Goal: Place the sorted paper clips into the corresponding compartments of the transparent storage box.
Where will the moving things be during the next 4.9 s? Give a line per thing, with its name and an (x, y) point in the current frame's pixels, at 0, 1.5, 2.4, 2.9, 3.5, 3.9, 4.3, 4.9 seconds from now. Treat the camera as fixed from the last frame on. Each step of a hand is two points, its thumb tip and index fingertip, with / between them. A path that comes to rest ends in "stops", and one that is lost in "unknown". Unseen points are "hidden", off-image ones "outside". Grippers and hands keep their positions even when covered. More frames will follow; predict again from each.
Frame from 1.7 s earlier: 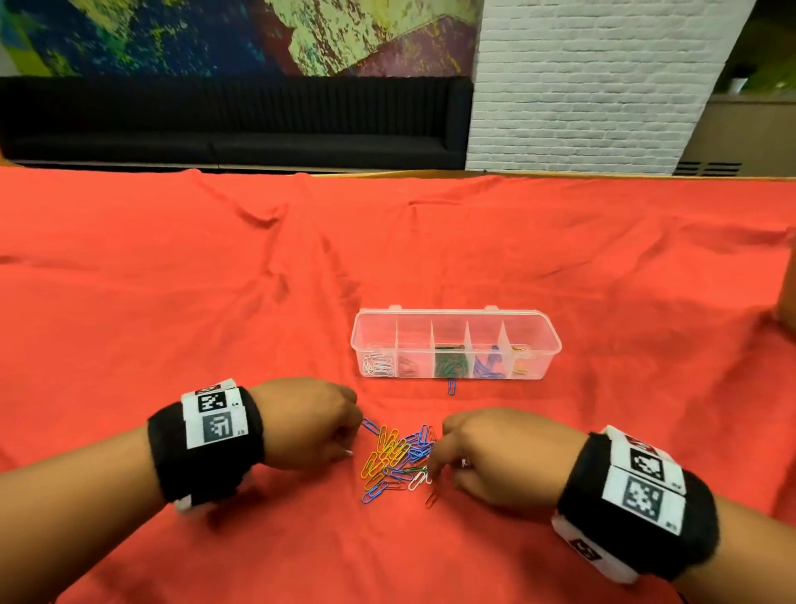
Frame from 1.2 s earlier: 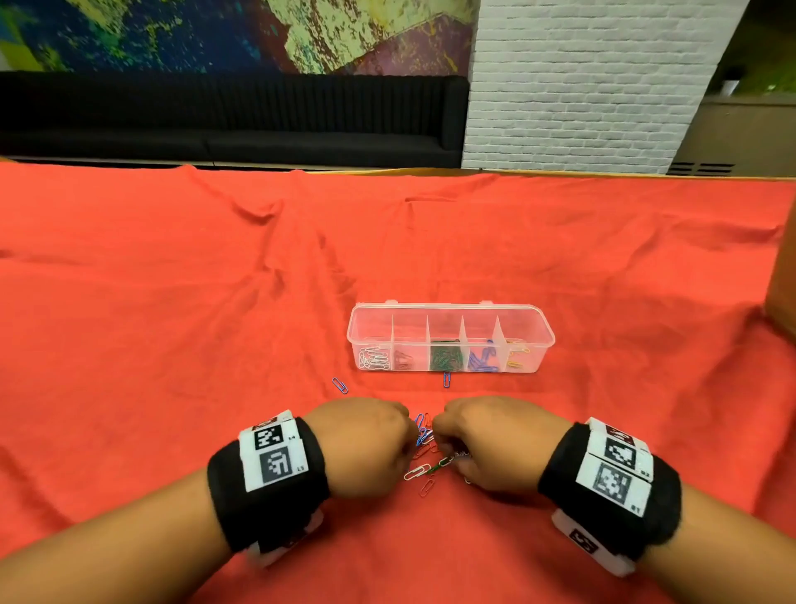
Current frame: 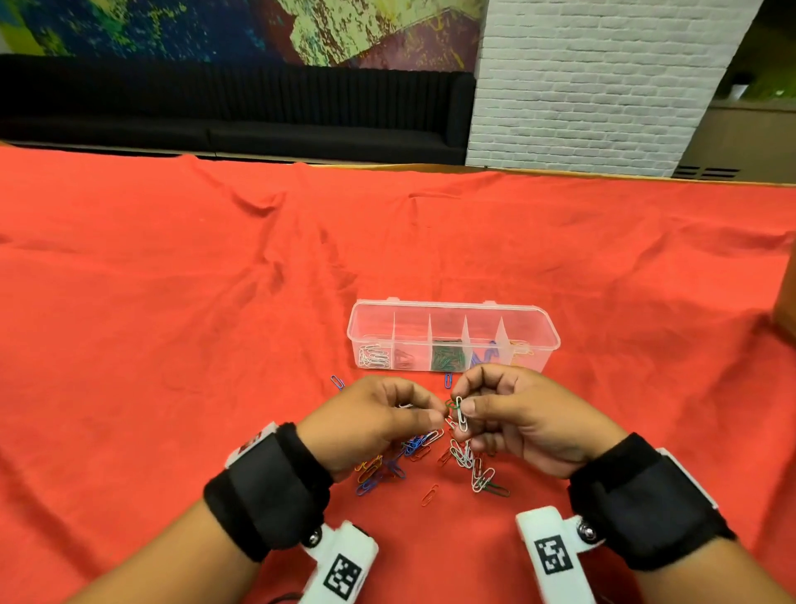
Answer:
white paper clip: (460, 413) (462, 430) (469, 418) (464, 416) (467, 419) (474, 394) (473, 399) (494, 388)
left hand: (442, 421)/(443, 417) (453, 418)/(444, 426) (448, 406)/(443, 408) (455, 407)/(450, 414) (447, 408)/(440, 426) (452, 398)/(434, 415) (457, 404)/(450, 422) (459, 318)/(433, 321)
right hand: (453, 410)/(454, 392) (465, 419)/(466, 414) (481, 436)/(464, 406) (471, 410)/(466, 414) (464, 438)/(450, 407) (480, 404)/(481, 388) (470, 397)/(476, 380) (498, 386)/(505, 377)

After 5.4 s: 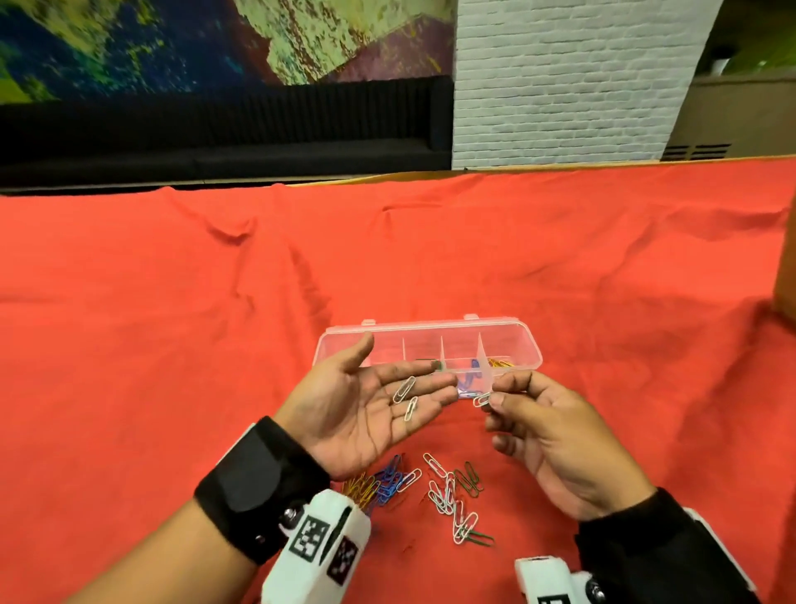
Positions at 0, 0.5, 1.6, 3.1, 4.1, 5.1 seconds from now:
white paper clip: (483, 400) (412, 351) hidden hidden hidden hidden
blue paper clip: hidden hidden (291, 428) (408, 339) hidden hidden
blue paper clip: (425, 411) (425, 411) hidden (473, 310) hidden hidden
left hand: (381, 335)/(438, 369) (310, 334)/(335, 311) (299, 425)/(321, 432) (426, 280)/(444, 308) (343, 511)/(341, 512) (353, 452)/(371, 440)
right hand: (487, 400)/(495, 383) (422, 351)/(429, 341) (445, 428)/(440, 435) (471, 290)/(461, 300) (393, 495)/(392, 475) (401, 442)/(409, 440)

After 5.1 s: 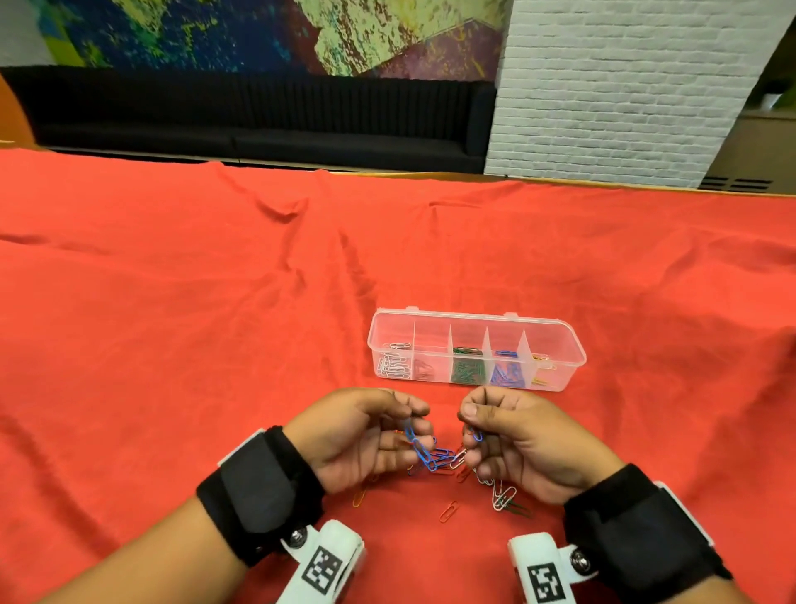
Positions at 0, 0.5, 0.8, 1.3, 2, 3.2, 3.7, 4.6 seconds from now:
blue paper clip: (476, 435) (485, 441) (488, 447) (519, 422) (487, 422) stops
blue paper clip: (414, 437) (436, 459) (445, 456) hidden hidden hidden hidden (433, 396)
left hand: (410, 416)/(429, 407) (460, 440)/(455, 433) (454, 430)/(451, 432) (452, 315)/(427, 322) (472, 410)/(475, 392) (473, 423)/(465, 430) (471, 419)/(480, 417) (472, 404)/(473, 363)
right hand: (460, 411)/(464, 411) (466, 411)/(475, 415) (464, 414)/(467, 421) (497, 396)/(487, 402) (485, 414)/(495, 417) (503, 435)/(508, 432) stops

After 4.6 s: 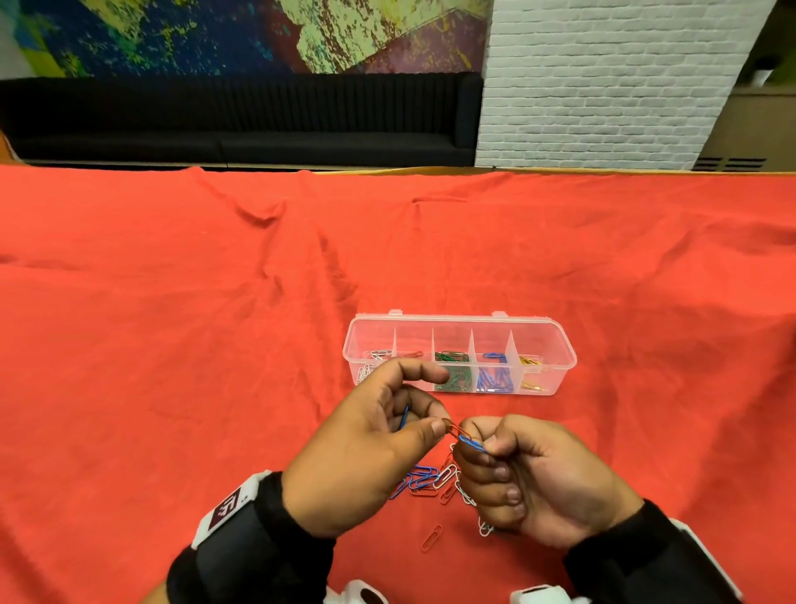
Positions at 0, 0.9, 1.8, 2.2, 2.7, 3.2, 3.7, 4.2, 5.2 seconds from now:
blue paper clip: (471, 442) (467, 443) (468, 428) (458, 436) (462, 435) (459, 438) (446, 442) (429, 432) (495, 409)
red paper clip: (454, 428) (452, 432) (448, 430) (446, 429) (443, 429) (447, 436) (440, 446) (436, 443) (396, 330)
left hand: (447, 424)/(448, 377) (447, 429)/(452, 392) (469, 437)/(463, 354) (450, 440)/(456, 366) (428, 431)/(438, 366) (438, 435)/(448, 377) (424, 443)/(457, 387) (429, 441)/(445, 374) (394, 338)/(385, 336)
right hand: (483, 452)/(489, 452) (479, 445)/(483, 448) (473, 437)/(480, 442) (472, 445)/(478, 448) (472, 446)/(483, 444) (475, 446)/(480, 446) (462, 444)/(478, 454) (438, 441)/(454, 455) (517, 317)/(502, 328)

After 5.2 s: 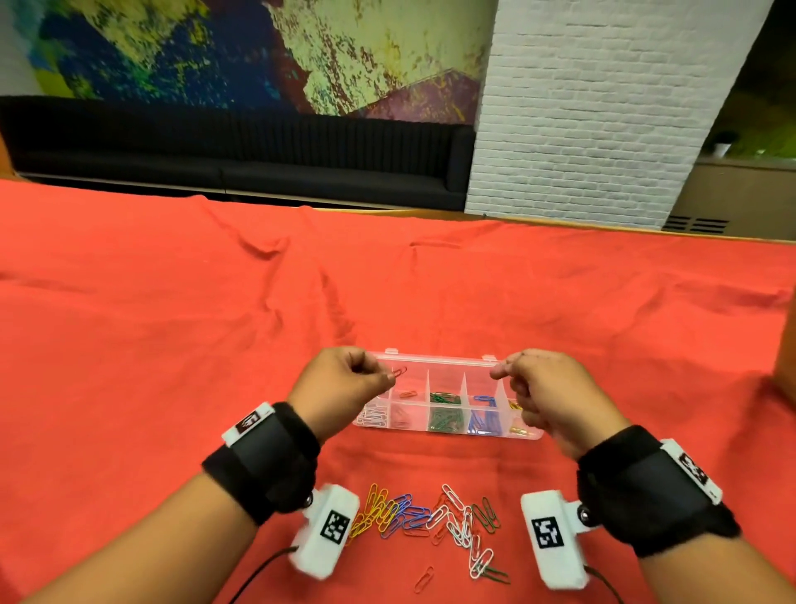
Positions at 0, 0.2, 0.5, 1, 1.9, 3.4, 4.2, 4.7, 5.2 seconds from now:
blue paper clip: (489, 454) (500, 450) (517, 445) hidden hidden hidden hidden hidden hidden
red paper clip: (398, 372) (409, 395) hidden hidden hidden hidden hidden hidden hidden
small bunch of yellow paper clips: (376, 509) (376, 509) (376, 509) (376, 509) (376, 509) hidden (504, 370) (529, 408) hidden
left hand: (395, 380)/(387, 378) (421, 351)/(400, 341) (376, 362)/(413, 375) (456, 378)/(466, 359) (345, 539)/(337, 538) (331, 514)/(333, 515) (493, 362)/(516, 362) (498, 351)/(513, 343) (353, 523)/(346, 511)
right hand: (508, 366)/(495, 375) (541, 359)/(486, 386) (525, 404)/(479, 400) (495, 373)/(490, 347) (489, 584)/(490, 564) (386, 496)/(368, 500) (557, 378)/(548, 368) (542, 357)/(536, 341) (414, 524)/(419, 524)

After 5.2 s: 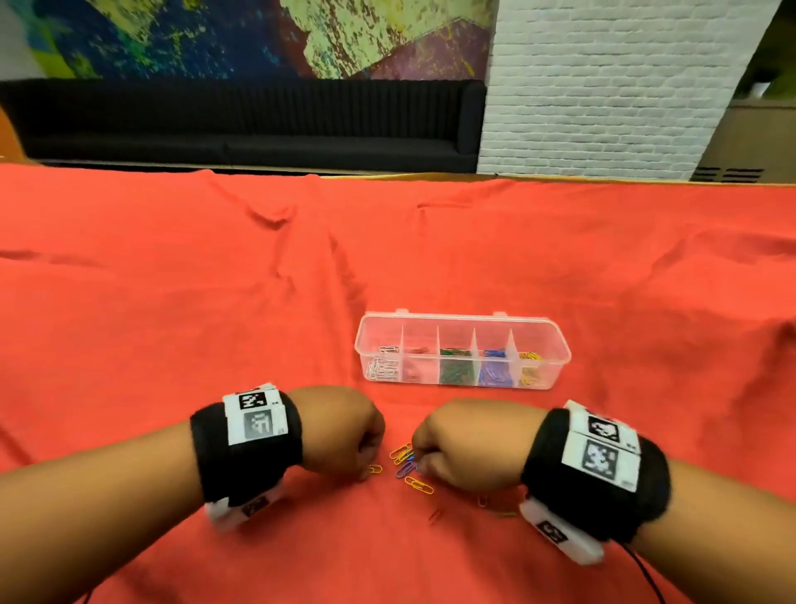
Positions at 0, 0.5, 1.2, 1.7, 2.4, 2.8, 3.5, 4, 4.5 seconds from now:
yellow paper clip: (372, 469) (389, 405) (388, 408) (515, 326) hidden hidden hidden hidden hidden
yellow paper clip: (419, 484) (446, 455) (536, 339) hidden hidden hidden hidden hidden hidden
yellow paper clip: hidden hidden (393, 447) (393, 447) (399, 454) (506, 351) hidden hidden hidden
green paper clip: (501, 512) (501, 512) (501, 512) (501, 512) (503, 510) (523, 459) (555, 373) (462, 319) hidden
left hand: (368, 466)/(362, 455) (375, 415)/(398, 416) (396, 420)/(390, 422) (522, 325)/(514, 329) (388, 455)/(387, 443) (500, 350)/(489, 349) (420, 480)/(456, 397) (428, 459)/(429, 431) (424, 431)/(436, 419)
right hand: (425, 464)/(431, 465) (466, 455)/(461, 450) (538, 338)/(537, 338) (537, 510)/(522, 480) (514, 501)/(513, 478) (508, 504)/(501, 494) (559, 371)/(552, 358) (466, 322)/(458, 316) (500, 457)/(482, 443)

